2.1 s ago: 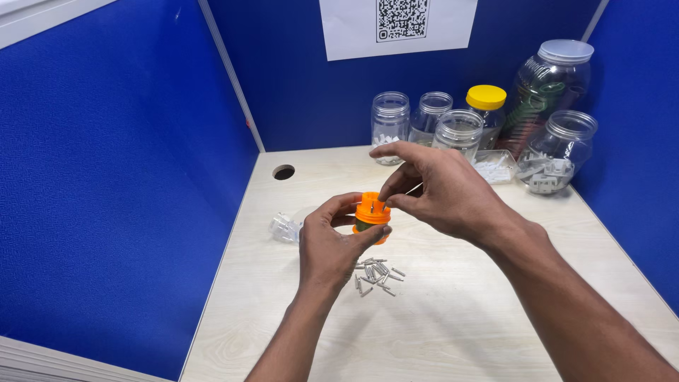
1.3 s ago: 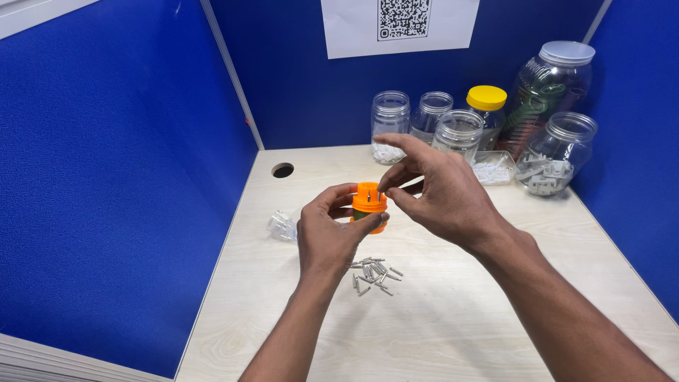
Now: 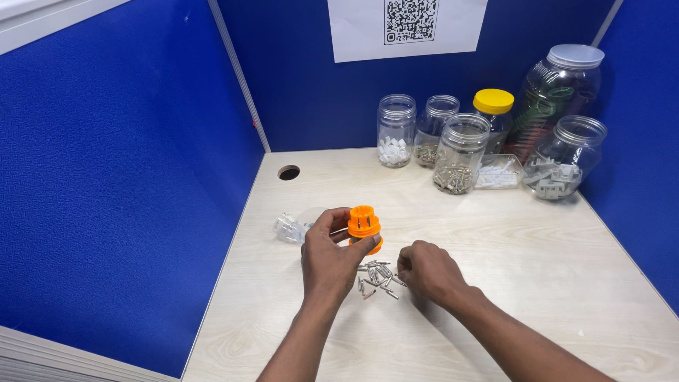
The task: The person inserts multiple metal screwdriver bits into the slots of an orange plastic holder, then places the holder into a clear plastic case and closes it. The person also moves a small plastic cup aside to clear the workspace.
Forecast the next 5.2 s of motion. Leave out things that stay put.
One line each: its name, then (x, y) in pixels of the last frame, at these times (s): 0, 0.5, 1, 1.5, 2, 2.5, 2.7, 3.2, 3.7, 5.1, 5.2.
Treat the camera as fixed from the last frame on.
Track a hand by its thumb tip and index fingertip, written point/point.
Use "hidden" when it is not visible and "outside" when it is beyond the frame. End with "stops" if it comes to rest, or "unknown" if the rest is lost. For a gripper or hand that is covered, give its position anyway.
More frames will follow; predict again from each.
metal screwdriver bit: (400, 274) (395, 210) (384, 216) (378, 212) (366, 210) (364, 220) (363, 220) hidden hidden hidden hidden
metal screwdriver bit: (398, 281) (398, 281) (398, 281) (398, 281) (398, 281) (396, 280) (397, 274) (386, 209) (382, 208) (389, 194) (403, 212)
left hand: (377, 240)/(356, 217) (377, 239)/(355, 214) (379, 239)/(359, 212) (378, 235)/(353, 210) (368, 231)/(345, 208) (367, 241)/(345, 216) (367, 241)/(345, 215) (377, 235)/(351, 203) (373, 231)/(347, 204) (373, 242)/(348, 215) (371, 242)/(346, 213)
right hand: (404, 277)/(408, 277) (401, 213)/(394, 207) (391, 218)/(389, 208) (390, 211)/(382, 204) (387, 214)/(384, 203) (403, 285)/(405, 282) (403, 279)/(408, 280) (391, 217)/(375, 205) (393, 216)/(371, 205) (393, 185)/(394, 193) (400, 198)/(400, 204)

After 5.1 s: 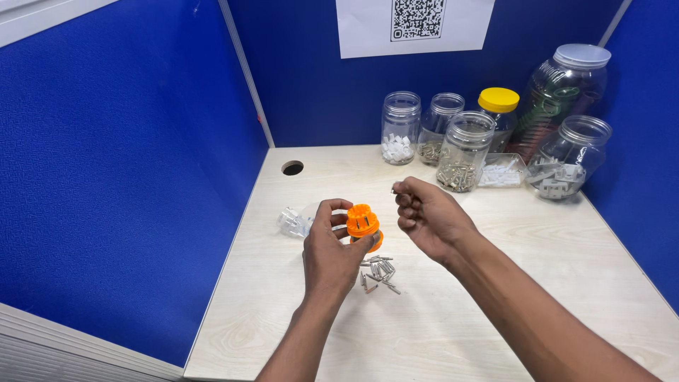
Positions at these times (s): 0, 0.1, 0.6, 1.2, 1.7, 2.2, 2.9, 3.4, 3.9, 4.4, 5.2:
metal screwdriver bit: (394, 190) (407, 209) (378, 209) (378, 207) (377, 205) (375, 209) (390, 200) (382, 209) (380, 210) (369, 210) hidden
right hand: (398, 182)/(399, 190) (404, 196)/(404, 201) (386, 210)/(382, 209) (382, 212)/(379, 202) (384, 206)/(380, 198) (384, 212)/(375, 205) (400, 202)/(398, 197) (393, 208)/(388, 204) (388, 211)/(385, 205) (396, 222)/(393, 212) (396, 252)/(398, 251)

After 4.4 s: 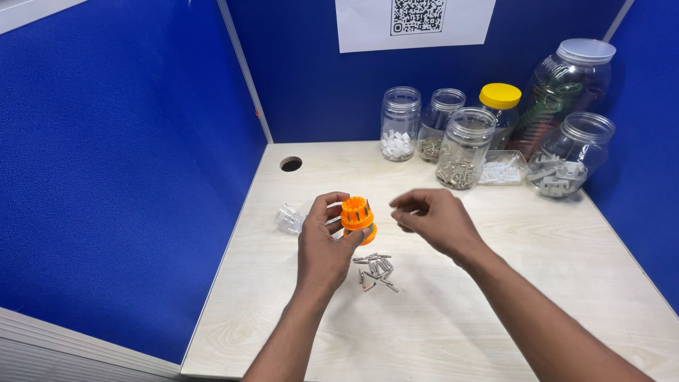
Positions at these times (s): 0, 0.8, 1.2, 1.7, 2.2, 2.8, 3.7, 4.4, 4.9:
metal screwdriver bit: hidden (389, 245) (393, 204) (385, 202) (384, 201) (376, 206) (368, 206) hidden hidden
metal screwdriver bit: hidden hidden hidden hidden hidden hidden (396, 235) (381, 192) (386, 188)
left hand: (368, 230)/(349, 200) (373, 243)/(358, 211) (363, 232)/(357, 201) (369, 226)/(363, 201) (369, 222)/(361, 202) (370, 231)/(359, 206) (360, 230)/(350, 208) (357, 218)/(365, 200) (368, 223)/(352, 201)
right hand: (396, 216)/(392, 206) (396, 246)/(397, 246) (401, 205)/(394, 197) (390, 202)/(388, 194) (400, 203)/(394, 196) (389, 266)/(394, 259) (399, 242)/(396, 232) (389, 185)/(389, 174) (391, 192)/(386, 179)

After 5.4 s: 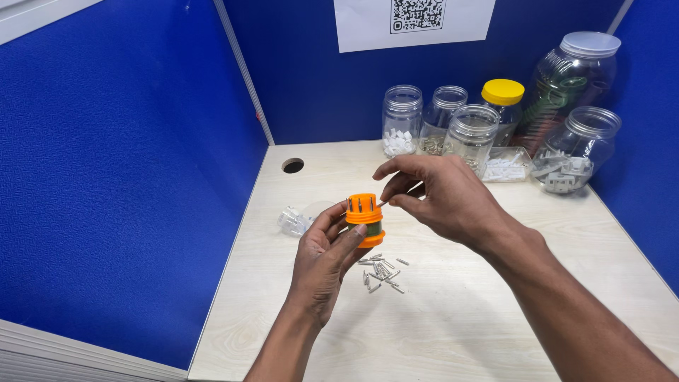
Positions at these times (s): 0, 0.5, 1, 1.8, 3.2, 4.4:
orange plastic bit holder: (365, 220) (365, 222) (364, 219) (363, 218) (361, 215) (346, 212)
metal screwdriver bit: (382, 204) (383, 208) (381, 202) (375, 196) (382, 193) (353, 191)
left hand: (367, 229)/(356, 206) (367, 230)/(357, 207) (367, 227)/(356, 204) (364, 226)/(355, 204) (365, 230)/(355, 203) (345, 222)/(345, 202)
right hand: (395, 203)/(379, 177) (395, 207)/(375, 167) (391, 199)/(384, 171) (386, 194)/(393, 154) (399, 194)/(393, 188) (407, 234)/(404, 226)

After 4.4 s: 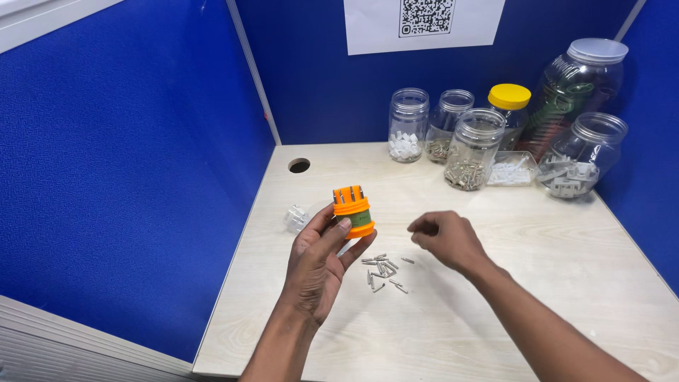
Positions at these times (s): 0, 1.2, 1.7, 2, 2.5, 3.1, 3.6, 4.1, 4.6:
orange plastic bit holder: (353, 212) (367, 214) (365, 214) (362, 218) (362, 223) (358, 233) (359, 229) (360, 215) (367, 202)
metal screwdriver bit: (408, 260) (384, 196) (378, 194) (372, 197) (372, 204) hidden hidden hidden hidden
left hand: (352, 222)/(353, 202) (366, 228)/(368, 202) (367, 226)/(366, 202) (363, 229)/(357, 203) (366, 235)/(354, 207) (362, 248)/(349, 217) (363, 243)/(349, 212) (358, 225)/(359, 199) (362, 213)/(361, 187)
right hand: (412, 237)/(409, 229) (390, 190)/(387, 177) (385, 194)/(380, 184) (386, 206)/(378, 194) (398, 254)/(397, 247) (382, 267)/(383, 261) (371, 267)/(379, 255) (379, 272)/(374, 267) (406, 200)/(399, 195)

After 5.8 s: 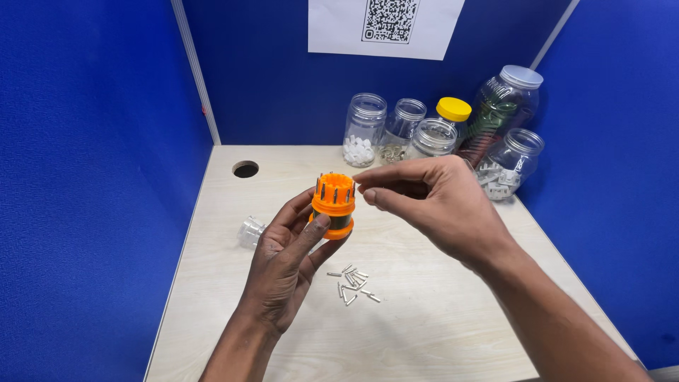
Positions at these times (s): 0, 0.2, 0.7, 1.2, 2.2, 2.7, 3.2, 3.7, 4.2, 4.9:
orange plastic bit holder: (333, 206) (327, 204) (332, 220) (340, 217) (342, 211) (338, 210) (344, 208) (353, 207) (353, 210) (334, 213)
metal screwdriver bit: (366, 292) (366, 292) (365, 292) (376, 197) (366, 193) hidden hidden hidden hidden hidden
metal screwdriver bit: (375, 298) (375, 298) (375, 298) (375, 298) (375, 298) (375, 301) (389, 215) (379, 171) (374, 185) (346, 189)
left hand: (329, 219)/(324, 192) (322, 216)/(317, 191) (328, 235)/(320, 204) (340, 236)/(327, 203) (342, 229)/(330, 196) (336, 224)/(328, 196) (338, 223)/(333, 194) (349, 221)/(345, 193) (351, 224)/(345, 196) (340, 226)/(339, 198)
right hand: (377, 201)/(367, 179) (373, 238)/(369, 231) (369, 293)/(373, 293) (386, 203)/(377, 193) (394, 191)/(388, 179) (380, 304)/(383, 299) (389, 222)/(382, 207) (383, 167)/(377, 158) (373, 187)/(371, 176) (366, 279)/(368, 274)

